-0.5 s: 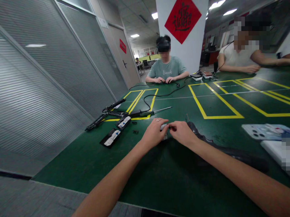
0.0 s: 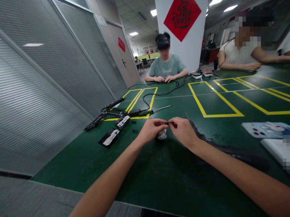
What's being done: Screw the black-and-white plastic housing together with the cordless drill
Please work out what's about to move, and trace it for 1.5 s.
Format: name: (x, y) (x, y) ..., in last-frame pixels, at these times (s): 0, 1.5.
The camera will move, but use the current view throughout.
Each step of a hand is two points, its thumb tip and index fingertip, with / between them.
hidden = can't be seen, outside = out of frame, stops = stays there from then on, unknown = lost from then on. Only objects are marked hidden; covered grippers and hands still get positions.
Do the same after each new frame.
left hand: (168, 126)/(168, 124) (162, 125)/(159, 131)
right hand: (168, 123)/(167, 124) (170, 131)/(171, 130)

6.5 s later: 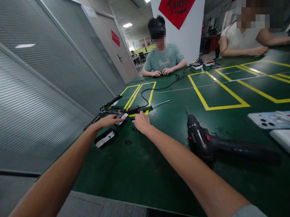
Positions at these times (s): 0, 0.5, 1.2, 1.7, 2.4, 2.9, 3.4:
black-and-white plastic housing: (122, 119) (125, 121) (154, 116) (163, 122) (163, 123) (170, 124) (170, 126)
left hand: (125, 119)/(121, 119) (128, 117)/(126, 117) (151, 108)/(157, 112) (158, 113)/(163, 116) (162, 115)/(165, 117) (174, 126)/(170, 117) (175, 129)/(170, 117)
right hand: (134, 120)/(136, 117) (135, 116)/(137, 115) (153, 104)/(154, 106) (161, 115)/(161, 115) (163, 119)/(163, 119) (175, 126)/(173, 124) (191, 127)/(183, 117)

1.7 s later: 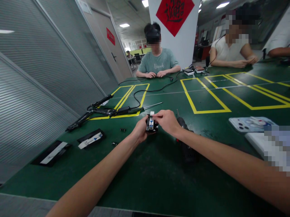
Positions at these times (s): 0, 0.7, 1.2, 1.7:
black-and-white plastic housing: (152, 124) (152, 125) (159, 126) (159, 128)
left hand: (149, 115)/(153, 118) (153, 118)/(156, 120) (163, 128)/(160, 119) (164, 132)/(160, 119)
right hand: (152, 117)/(152, 117) (153, 121)/(152, 122) (164, 128)/(162, 126) (179, 130)/(172, 119)

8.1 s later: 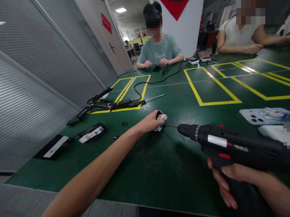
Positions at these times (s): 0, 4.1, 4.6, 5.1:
black cordless drill: (236, 156) hidden (235, 153) (228, 120)
left hand: (164, 122)/(165, 116) (163, 125)/(165, 117) (162, 123)/(165, 116) (164, 122)/(160, 110)

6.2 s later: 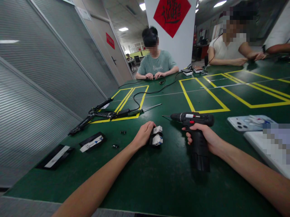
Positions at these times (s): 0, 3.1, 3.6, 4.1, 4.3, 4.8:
black cordless drill: (196, 133) (196, 136) (194, 134) (196, 132) (197, 132) (201, 149)
right hand: (189, 127)/(186, 129) (190, 123)/(186, 128) (187, 124)/(184, 129) (188, 124)/(184, 129) (188, 124)/(185, 129) (193, 142)/(188, 146)

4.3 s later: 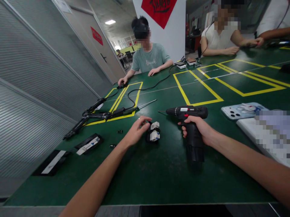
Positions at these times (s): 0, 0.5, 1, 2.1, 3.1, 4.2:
black cordless drill: (192, 125) (196, 140) (197, 141) (199, 141) (200, 141) (205, 140)
black-and-white plastic housing: (154, 132) (151, 133) (148, 130) stops
left hand: (149, 125)/(152, 122) (150, 130)/(154, 128) (149, 128)/(153, 129) (146, 119)/(150, 123) (149, 121)/(153, 120) (145, 122)/(149, 124)
right hand: (183, 117)/(180, 123) (189, 135)/(184, 139) (189, 135)/(186, 144) (189, 130)/(183, 135) (190, 130)/(191, 145) (196, 131)/(193, 144)

